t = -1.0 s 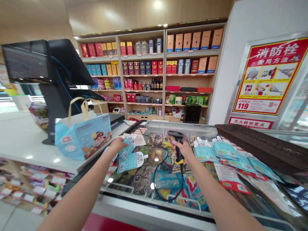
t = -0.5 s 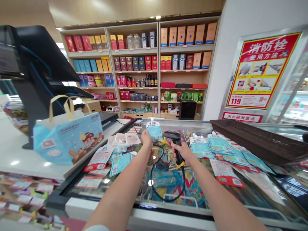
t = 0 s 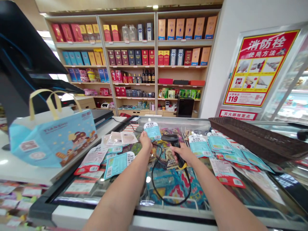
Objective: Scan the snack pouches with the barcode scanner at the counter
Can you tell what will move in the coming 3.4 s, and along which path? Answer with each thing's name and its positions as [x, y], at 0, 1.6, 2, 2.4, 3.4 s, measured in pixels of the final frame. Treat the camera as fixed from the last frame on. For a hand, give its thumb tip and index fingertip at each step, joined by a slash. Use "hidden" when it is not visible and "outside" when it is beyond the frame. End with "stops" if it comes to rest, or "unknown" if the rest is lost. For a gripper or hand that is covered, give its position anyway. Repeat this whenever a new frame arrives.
black and yellow barcode scanner: [176, 148] [242, 151] [240, 151] [209, 147] [173, 148]
blue spouted snack pouch: [153, 131] hidden [220, 139] [224, 142] [224, 142]
blue spouted snack pouch: [118, 164] [118, 164] [118, 164] [118, 164] [140, 139]
right hand: [168, 148]/[172, 150] [231, 143]/[234, 148] [228, 144]/[232, 150] [201, 142]/[205, 146] [166, 146]/[170, 150]

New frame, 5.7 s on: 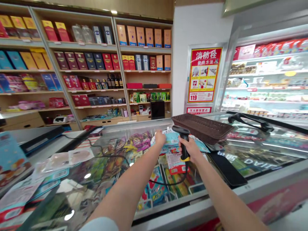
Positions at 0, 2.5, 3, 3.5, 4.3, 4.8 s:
black and yellow barcode scanner: [184, 141] [132, 159] [130, 159] [132, 157] [131, 160] [133, 157]
red and white spouted snack pouch: [17, 198] [11, 219] [73, 156] [109, 142] [105, 142] [110, 142]
right hand: [176, 138]/[179, 139] [123, 159]/[129, 162] [121, 159]/[127, 160] [122, 160]/[129, 157] [123, 164]/[129, 162] [124, 159]/[130, 158]

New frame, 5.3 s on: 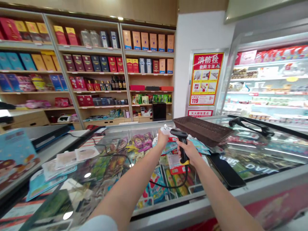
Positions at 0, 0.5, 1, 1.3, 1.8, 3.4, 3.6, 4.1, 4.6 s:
black and yellow barcode scanner: [182, 144] [190, 144] [153, 147] [135, 151] [138, 152] [170, 143] [181, 144] [172, 146] [134, 150]
red and white spouted snack pouch: [167, 132] [180, 138] [193, 145] stops
small clear-white snack packet: [87, 153] [87, 153] [87, 153] [89, 153] [99, 142] [158, 139] [164, 139] [160, 146] [160, 146]
left hand: [171, 136]/[166, 128] [175, 137]/[175, 127] [113, 144]/[109, 139] [92, 155]/[77, 154] [95, 147]/[96, 144] [157, 141]/[157, 135] [162, 142]/[162, 137] [150, 144]/[149, 141] [82, 156]/[63, 156]
right hand: [174, 141]/[179, 145] [183, 141]/[186, 144] [145, 146]/[151, 148] [127, 150]/[133, 152] [129, 152]/[135, 154] [163, 141]/[167, 142] [173, 141]/[176, 141] [164, 142]/[168, 144] [127, 148]/[132, 151]

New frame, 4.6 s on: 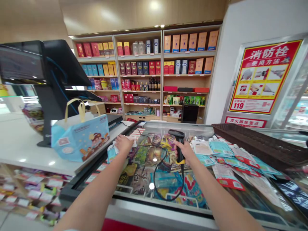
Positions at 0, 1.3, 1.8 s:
black and yellow barcode scanner: [179, 144] [170, 155] [173, 154]
left hand: [134, 140]/[123, 136] [148, 139]/[148, 139] [150, 138]/[150, 137]
right hand: [173, 141]/[176, 145] [165, 154]/[168, 158] [167, 150]/[170, 155]

